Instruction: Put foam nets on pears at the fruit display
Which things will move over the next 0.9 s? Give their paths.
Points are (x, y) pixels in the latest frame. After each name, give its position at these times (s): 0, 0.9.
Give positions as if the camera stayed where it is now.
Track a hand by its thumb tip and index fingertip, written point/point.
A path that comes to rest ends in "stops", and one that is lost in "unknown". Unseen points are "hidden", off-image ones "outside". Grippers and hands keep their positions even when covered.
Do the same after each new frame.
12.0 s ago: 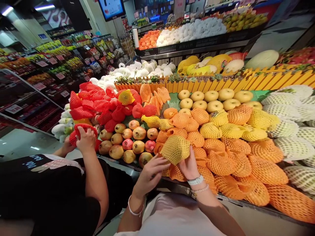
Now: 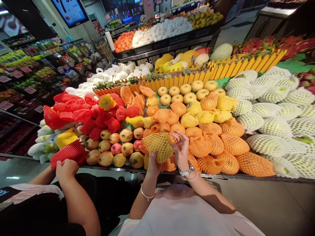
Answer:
round yellow pear: (161, 147) (168, 139)
yellow foam net: (158, 146) (168, 139)
left hand: (154, 149)/(156, 142) (176, 150)/(165, 128)
right hand: (173, 142)/(177, 134) (166, 137)/(169, 126)

